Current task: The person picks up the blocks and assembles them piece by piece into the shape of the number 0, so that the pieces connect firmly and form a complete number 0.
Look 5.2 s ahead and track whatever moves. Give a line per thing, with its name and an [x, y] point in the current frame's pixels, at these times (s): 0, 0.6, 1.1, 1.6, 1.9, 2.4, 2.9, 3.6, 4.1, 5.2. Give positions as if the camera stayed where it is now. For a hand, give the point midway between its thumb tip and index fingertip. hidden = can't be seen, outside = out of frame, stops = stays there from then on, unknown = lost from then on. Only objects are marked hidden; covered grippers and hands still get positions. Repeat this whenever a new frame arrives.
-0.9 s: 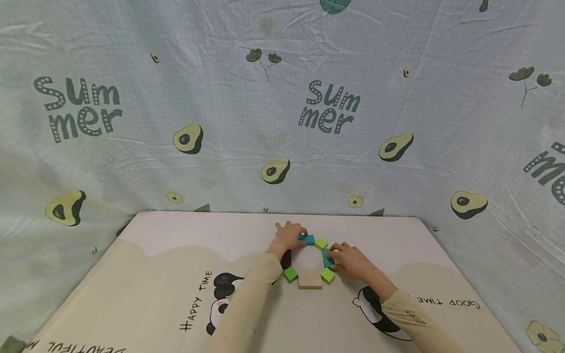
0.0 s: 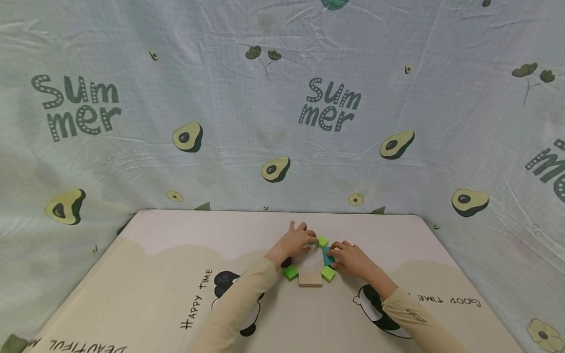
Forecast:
left hand: [311, 246] [312, 247] [318, 246] [315, 244] [315, 244] [297, 232] [286, 236] [287, 240] [288, 239] [279, 246]

